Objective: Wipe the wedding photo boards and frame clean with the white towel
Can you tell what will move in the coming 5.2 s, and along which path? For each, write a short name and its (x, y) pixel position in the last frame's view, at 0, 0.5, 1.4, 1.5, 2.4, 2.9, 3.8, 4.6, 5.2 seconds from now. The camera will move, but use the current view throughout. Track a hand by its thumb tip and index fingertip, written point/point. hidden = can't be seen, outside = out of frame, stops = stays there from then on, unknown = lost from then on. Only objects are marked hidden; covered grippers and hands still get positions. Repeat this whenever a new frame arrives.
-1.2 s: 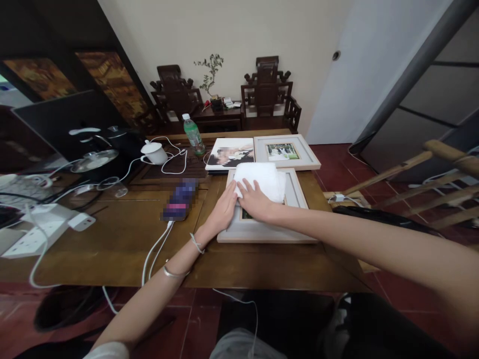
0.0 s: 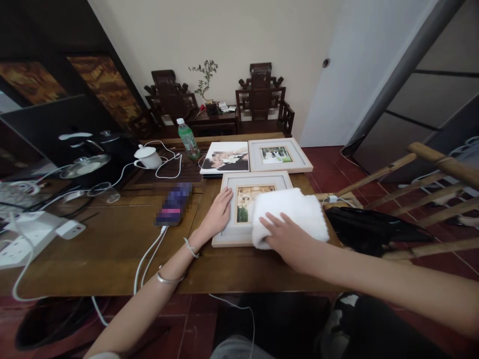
folded white towel: (290, 217) (303, 182) (282, 182) (262, 174) (298, 174) (308, 212) (308, 228) (282, 192) (279, 205)
right hand: (282, 254)/(266, 240) (302, 200)/(289, 201) (280, 198)/(261, 195) (263, 192)/(247, 190) (297, 189)/(283, 192) (312, 224)/(292, 229) (311, 242)/(297, 249) (282, 212)/(266, 207) (283, 228)/(260, 222)

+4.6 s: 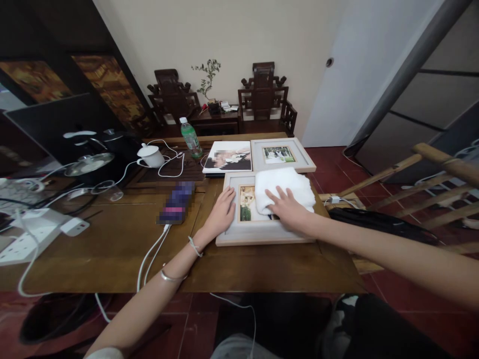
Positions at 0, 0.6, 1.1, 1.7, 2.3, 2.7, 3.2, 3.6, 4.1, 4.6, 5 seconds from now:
folded white towel: (284, 191) (282, 205) (277, 187) (265, 207) (258, 201) (303, 216) (256, 218) (302, 218) (277, 218) (332, 214) (306, 178)
right hand: (285, 212)/(268, 207) (285, 228)/(262, 222) (279, 207)/(262, 204) (267, 232)/(245, 226) (251, 228)/(243, 222) (294, 249)/(277, 238) (239, 254)/(232, 244) (290, 250)/(273, 241) (267, 250)/(256, 240) (307, 235)/(298, 236) (297, 193)/(289, 191)

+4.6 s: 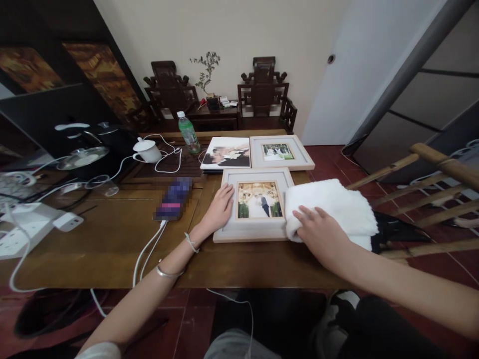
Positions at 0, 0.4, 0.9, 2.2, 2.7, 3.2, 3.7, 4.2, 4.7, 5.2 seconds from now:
folded white towel: (329, 212) (305, 175) (310, 208) (284, 228) (276, 169) (280, 218) (270, 170) (269, 216) (255, 188) (247, 166)
right hand: (304, 232)/(296, 233) (296, 190)/(287, 189) (305, 233)/(284, 227) (290, 252)/(263, 246) (280, 187)/(261, 184) (280, 240)/(257, 237) (273, 190)/(253, 185) (271, 245)/(248, 235) (244, 209)/(239, 206) (239, 181)/(233, 180)

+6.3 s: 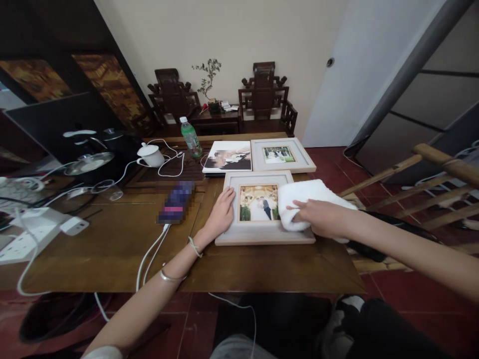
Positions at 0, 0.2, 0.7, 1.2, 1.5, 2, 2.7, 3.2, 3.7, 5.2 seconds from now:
folded white towel: (314, 206) (302, 181) (311, 209) (290, 195) (279, 170) (289, 227) (284, 174) (286, 232) (280, 169) (277, 192)
right hand: (311, 222)/(294, 224) (303, 193)/(284, 194) (305, 231)/(291, 231) (289, 209)/(271, 209) (280, 186)/(269, 187) (292, 252)/(270, 246) (285, 190)/(267, 186) (291, 261)/(261, 252) (282, 186)/(266, 187) (280, 212)/(260, 208)

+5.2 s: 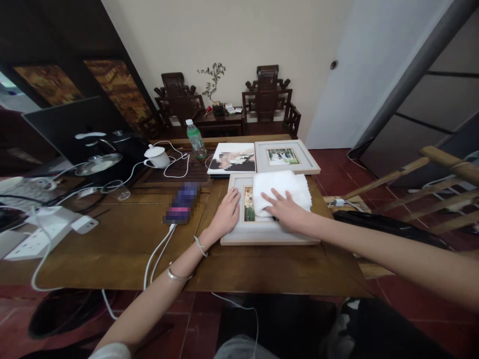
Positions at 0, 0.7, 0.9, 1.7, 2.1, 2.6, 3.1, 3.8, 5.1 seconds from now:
folded white towel: (281, 193) (282, 181) (279, 174) (269, 216) (258, 175) (269, 214) (290, 217) (329, 214) (292, 226)
right hand: (284, 214)/(264, 210) (287, 199)/(264, 196) (280, 190)/(263, 188) (267, 243)/(249, 237) (247, 195)/(244, 194) (268, 246)/(253, 236) (280, 247)/(269, 239) (307, 233)/(301, 236) (297, 243)/(269, 240)

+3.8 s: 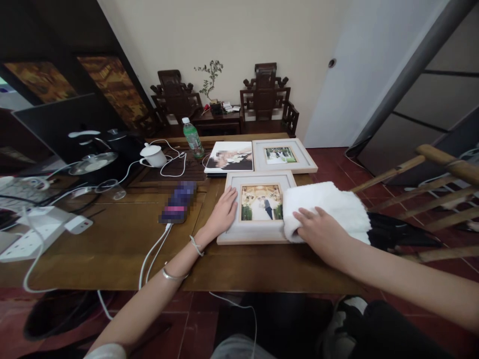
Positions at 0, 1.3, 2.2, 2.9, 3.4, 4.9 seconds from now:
folded white towel: (326, 212) (289, 224) (281, 173) (302, 223) (281, 166) (279, 204)
right hand: (304, 231)/(298, 234) (294, 241)/(265, 239) (282, 183)/(269, 188) (314, 241)/(282, 243) (286, 182)/(267, 180) (284, 225)/(260, 222)

